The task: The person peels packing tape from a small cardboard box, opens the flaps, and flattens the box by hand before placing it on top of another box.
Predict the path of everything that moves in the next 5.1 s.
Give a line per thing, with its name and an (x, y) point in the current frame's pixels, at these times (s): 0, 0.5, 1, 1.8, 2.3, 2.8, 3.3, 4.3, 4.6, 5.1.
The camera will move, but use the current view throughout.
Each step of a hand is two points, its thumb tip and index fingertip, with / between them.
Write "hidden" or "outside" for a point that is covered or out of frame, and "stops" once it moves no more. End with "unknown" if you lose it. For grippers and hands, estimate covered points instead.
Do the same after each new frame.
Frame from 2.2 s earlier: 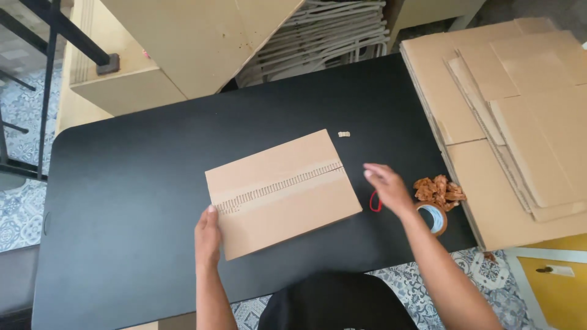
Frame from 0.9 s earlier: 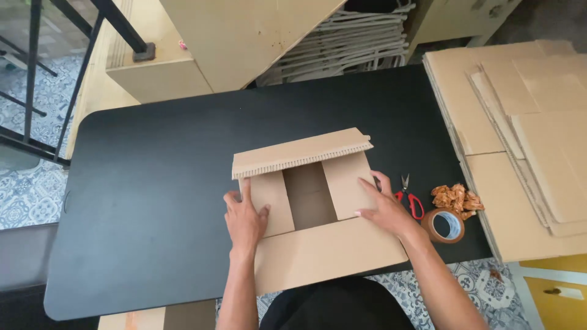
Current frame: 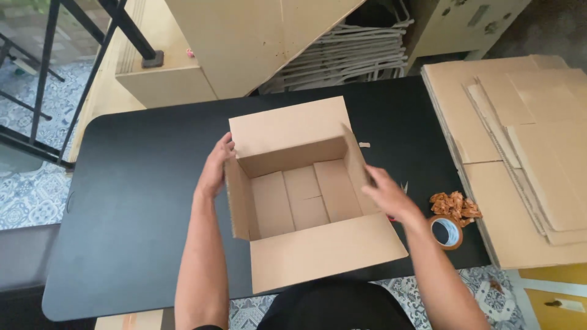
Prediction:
cardboard box with torn flap edges and black logo: (303, 194) (301, 194) (301, 195) (358, 181) (362, 197) (287, 154) (271, 168) (285, 202) (288, 204) (328, 163)
left hand: (234, 153)/(231, 136) (218, 180)/(208, 170) (244, 165)/(227, 157) (251, 138)/(244, 130) (254, 139)/(261, 131) (215, 161)/(211, 148) (189, 203)/(188, 182) (196, 235)/(198, 231) (193, 236)/(193, 230) (220, 186)/(220, 180)
right hand: (356, 195)/(364, 168) (392, 181)/(404, 177) (353, 185)/(360, 156) (337, 147)/(344, 138) (333, 175)/(335, 167) (327, 210)/(326, 202) (344, 241)/(339, 237) (360, 192)/(365, 195) (357, 203)/(355, 195) (406, 195)/(407, 179)

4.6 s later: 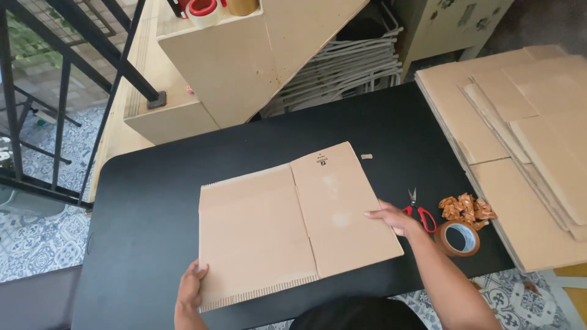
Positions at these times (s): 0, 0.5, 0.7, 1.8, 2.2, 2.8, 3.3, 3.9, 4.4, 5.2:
cardboard box with torn flap edges and black logo: (295, 225) (335, 180) (417, 152) outside outside (548, 170) stops
left hand: (207, 265)/(207, 258) (228, 213)/(229, 207) (275, 170)/(277, 152) unknown
right hand: (365, 216)/(363, 207) (413, 203)/(412, 186) (473, 210)/(477, 193) outside outside (519, 181)/(533, 167) (328, 229)/(318, 225) outside outside/(173, 328) outside

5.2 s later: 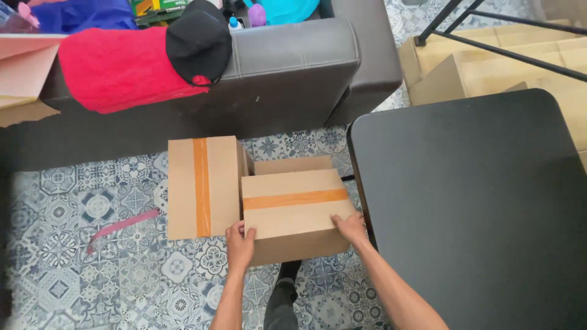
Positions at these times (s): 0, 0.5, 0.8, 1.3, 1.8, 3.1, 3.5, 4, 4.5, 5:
small cardboard box with orange tape: (295, 211) (283, 252) (331, 279) outside outside outside outside outside outside outside
strip of orange packing tape: (295, 198) (294, 223) (379, 282) outside outside outside outside outside outside outside
left hand: (254, 230)/(244, 224) (249, 255)/(237, 246) outside outside outside outside outside outside outside outside
right hand: (332, 215)/(354, 214) (356, 250)/(357, 247) (425, 316)/(420, 284) outside outside outside outside outside outside outside

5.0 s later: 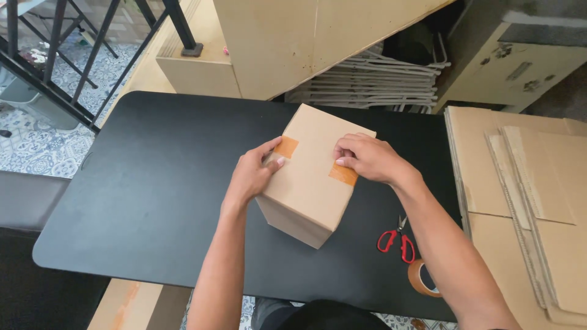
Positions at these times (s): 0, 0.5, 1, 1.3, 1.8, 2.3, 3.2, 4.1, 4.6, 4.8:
right hand: (338, 161)/(341, 160) (340, 161)/(340, 159) (342, 163)/(341, 159) (340, 163)/(340, 159) (345, 164)/(342, 158) (340, 165)/(344, 164) (337, 159)/(342, 162) (346, 163)/(345, 161) (354, 162)/(346, 162) (355, 168)/(343, 167)

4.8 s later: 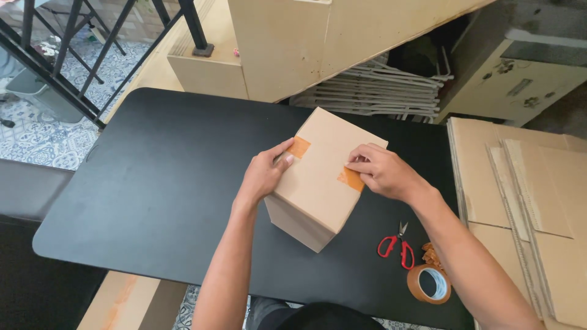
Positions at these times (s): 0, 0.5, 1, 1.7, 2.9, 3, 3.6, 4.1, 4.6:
small cardboard box with orange tape: (323, 179) (329, 181) (329, 182) (329, 181) (337, 226) (333, 219) (316, 194) (318, 194) (318, 188)
strip of orange packing tape: (352, 179) (357, 186) (357, 187) (380, 187) (328, 206) (373, 224) (322, 182) (324, 183) (323, 178)
left hand: (290, 159)/(293, 139) (296, 160)/(300, 142) (296, 159)/(299, 141) (296, 159)/(300, 140) (274, 191)/(277, 187) (266, 193)/(266, 190) (249, 209)/(250, 204) (273, 223)/(261, 193) (272, 212)/(264, 190)
right hand: (361, 170)/(349, 168) (363, 175)/(354, 172) (349, 171)/(354, 170) (380, 169)/(379, 178) (295, 171)/(297, 176) (279, 174)/(282, 175) (256, 208)/(253, 205) (271, 212)/(263, 213) (270, 202)/(272, 188)

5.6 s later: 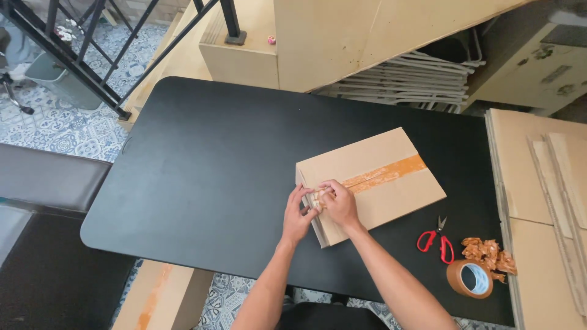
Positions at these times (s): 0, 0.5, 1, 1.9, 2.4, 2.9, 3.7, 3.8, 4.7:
small cardboard box with orange tape: (369, 185) (369, 185) (368, 185) (370, 184) (369, 185) (363, 187) (336, 189) stops
strip of orange packing tape: (376, 177) (376, 176) (380, 174) (396, 168) (405, 170) (407, 176) (392, 193) (388, 192) (389, 201)
left hand: (322, 209)/(313, 190) (321, 207)/(314, 191) (320, 208)/(313, 191) (319, 207)/(313, 190) (315, 202)/(312, 185) (300, 202)/(302, 182) (296, 182)/(298, 167) (324, 180)/(323, 164) (339, 183)/(328, 165)
right hand: (324, 194)/(317, 186) (327, 206)/(322, 201) (335, 189)/(333, 181) (373, 151)/(373, 148) (465, 169)/(468, 164) (537, 150)/(547, 138) (348, 186)/(352, 175) (349, 186)/(350, 175) (394, 200)/(389, 202)

